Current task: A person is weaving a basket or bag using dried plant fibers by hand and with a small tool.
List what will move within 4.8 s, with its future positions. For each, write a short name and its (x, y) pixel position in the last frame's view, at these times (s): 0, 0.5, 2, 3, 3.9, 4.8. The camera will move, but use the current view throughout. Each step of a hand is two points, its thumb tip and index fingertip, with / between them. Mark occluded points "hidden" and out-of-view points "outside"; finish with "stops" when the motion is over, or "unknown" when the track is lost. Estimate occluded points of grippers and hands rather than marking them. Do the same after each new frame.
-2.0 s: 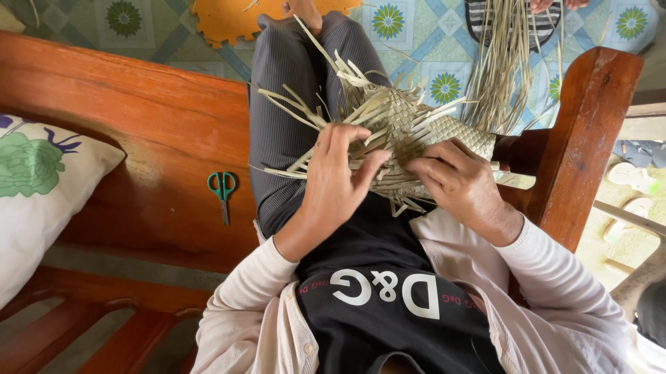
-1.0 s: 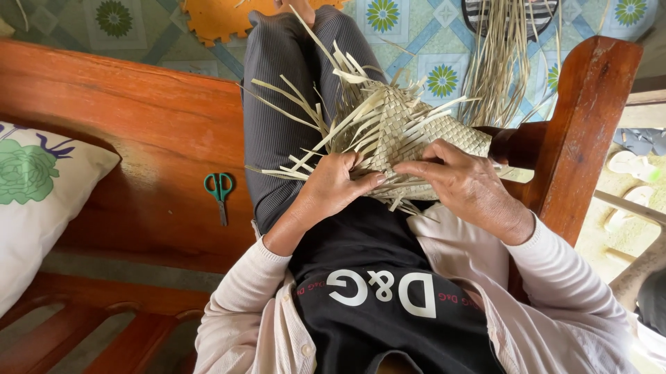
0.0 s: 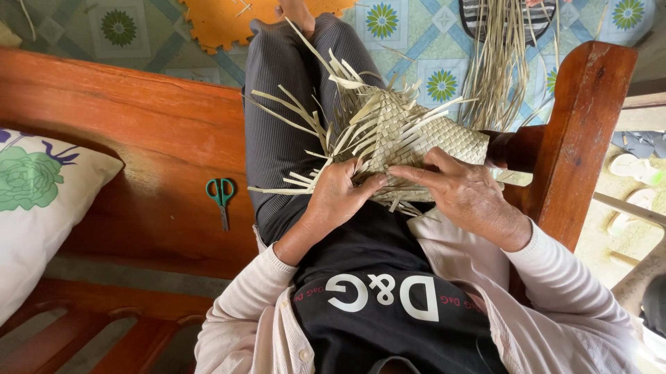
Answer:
small metal weaving tool: hidden hidden (420, 153) (430, 140) hidden hidden
right hand: (426, 175)/(389, 167) (430, 175)/(399, 161) (416, 158)/(431, 157) (424, 156)/(433, 162) (431, 166)/(428, 164) (417, 167)/(415, 168)

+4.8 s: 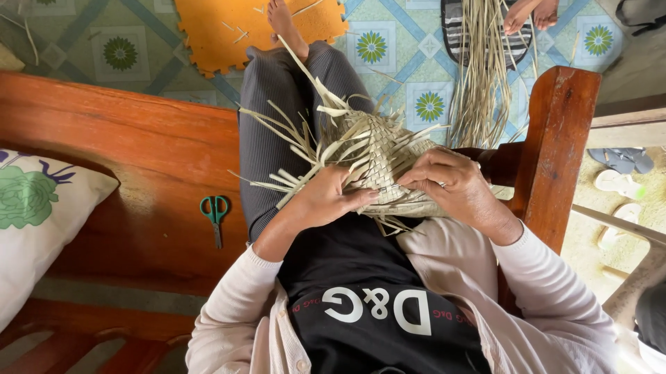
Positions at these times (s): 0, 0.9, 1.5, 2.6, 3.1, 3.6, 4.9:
left hand: (370, 197)/(349, 205) (378, 205)/(374, 202) (362, 200)/(363, 197) (364, 204)/(363, 196) (365, 203)/(362, 188) (368, 199)/(363, 187) (371, 211)/(378, 187)
right hand: (402, 182)/(400, 183) (399, 184)/(397, 185) (407, 182)/(406, 182) (408, 181)/(394, 184) (397, 189)/(396, 192) (397, 193)/(395, 192) (399, 196)/(402, 192)

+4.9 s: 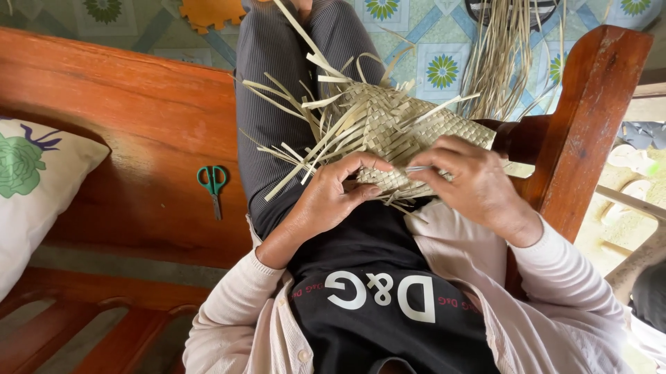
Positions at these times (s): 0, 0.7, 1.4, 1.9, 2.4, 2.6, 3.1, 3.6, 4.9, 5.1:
partly woven straw basket: (404, 135) (403, 132) (400, 134) (401, 134) (404, 131) (402, 131) (408, 126) (390, 102) (361, 101) (364, 108)
small metal weaving tool: (418, 168) (405, 168) (409, 172) (420, 165) (422, 153) (424, 159) (475, 79) hidden hidden hidden
left hand: (381, 189)/(390, 164) (386, 185)/(387, 169) (388, 189)/(391, 167) (387, 191)/(393, 161) (370, 154)/(393, 138) (380, 148)/(404, 133) (387, 133)/(396, 109) (375, 122)/(372, 82) unknown
right hand: (411, 173)/(415, 169) (399, 176)/(408, 171) (407, 173)/(413, 175) (416, 165)/(419, 167) (417, 151)/(419, 151) (417, 152)/(420, 155) (457, 82)/(470, 71) (419, 123)/(427, 62) (418, 126)/(401, 53) (415, 129)/(397, 53)

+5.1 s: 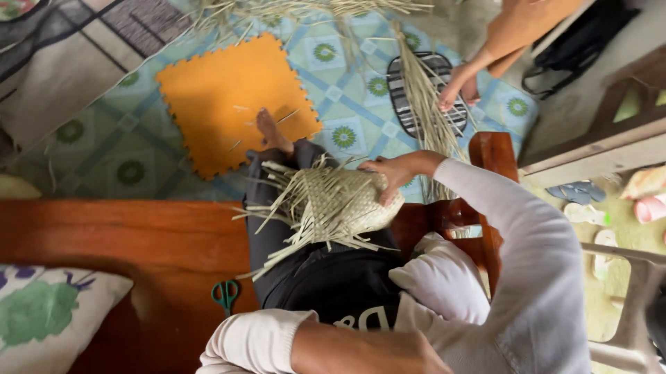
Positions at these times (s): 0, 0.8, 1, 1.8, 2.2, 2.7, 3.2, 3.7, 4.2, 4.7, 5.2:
partly woven straw basket: (343, 204) (342, 200) (343, 201) (342, 206) (350, 206) (351, 204) (350, 202) (352, 201) (356, 208) (353, 211) (350, 208)
small metal weaving tool: hidden hidden hidden hidden (365, 213) (356, 209) (354, 210) (363, 224) (363, 222) (361, 228) (357, 228)
left hand: outside (316, 226)/(310, 227) (328, 227)/(324, 235) (334, 239)/(340, 216) (340, 239)/(344, 219) (341, 239)/(344, 229) (350, 219)/(337, 231) (342, 235)/(344, 229) (342, 235)/(346, 221) (343, 239)/(349, 227) (337, 240)/(343, 221)
right hand: (383, 210)/(357, 165) (383, 223)/(373, 174) (386, 217)/(383, 176) (362, 231)/(361, 224) (361, 224)/(362, 223) (357, 217)/(357, 221) (362, 212)/(357, 213) (367, 218)/(364, 218) (376, 216)/(376, 217) (368, 222)/(366, 223) (367, 219)/(366, 220)

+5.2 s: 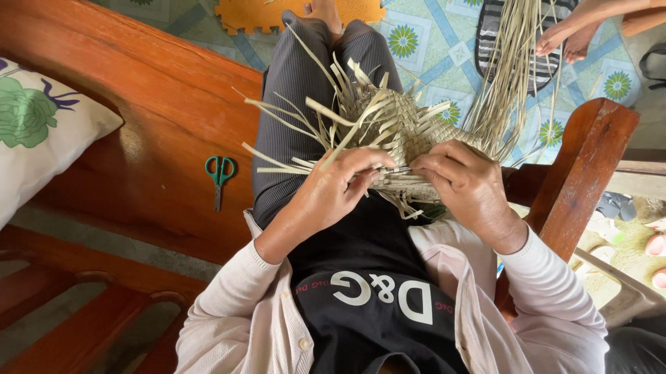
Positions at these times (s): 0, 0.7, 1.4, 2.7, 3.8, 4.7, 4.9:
partly woven straw basket: (406, 143) (412, 144) (424, 149) (419, 140) stops
small metal weaving tool: (400, 169) (402, 174) (412, 187) (411, 183) (408, 182) (408, 180) (414, 178)
left hand: (374, 176)/(394, 158) (378, 177)/(391, 166) (398, 187)/(408, 172) (390, 184)/(393, 166) (389, 186)/(394, 167) (385, 181)/(390, 165) (383, 181)/(390, 165)
right hand: (417, 164)/(416, 165) (415, 174)/(416, 170) (401, 190)/(412, 185) (401, 185)/(403, 183) stops

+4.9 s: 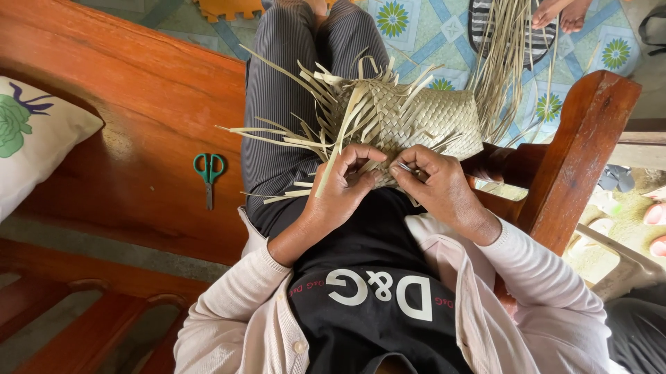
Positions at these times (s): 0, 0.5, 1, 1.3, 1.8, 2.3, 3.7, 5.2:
partly woven straw basket: (410, 125) (412, 126) (415, 125) (414, 125) (410, 132) (422, 137) (418, 143) (410, 144)
left hand: (375, 173)/(381, 156) (375, 172)/(381, 154) (381, 173)/(380, 154) (385, 171)/(382, 151) (376, 173)/(376, 150) (390, 175)/(396, 151) (389, 178)/(398, 154) (382, 186)/(393, 163)
right hand: (398, 172)/(397, 169) (389, 171)/(389, 168) (392, 164)/(390, 163) (394, 170)/(391, 164) (431, 164)/(426, 159) (439, 166)/(433, 172) (422, 172)/(417, 169) (418, 179)/(413, 175)

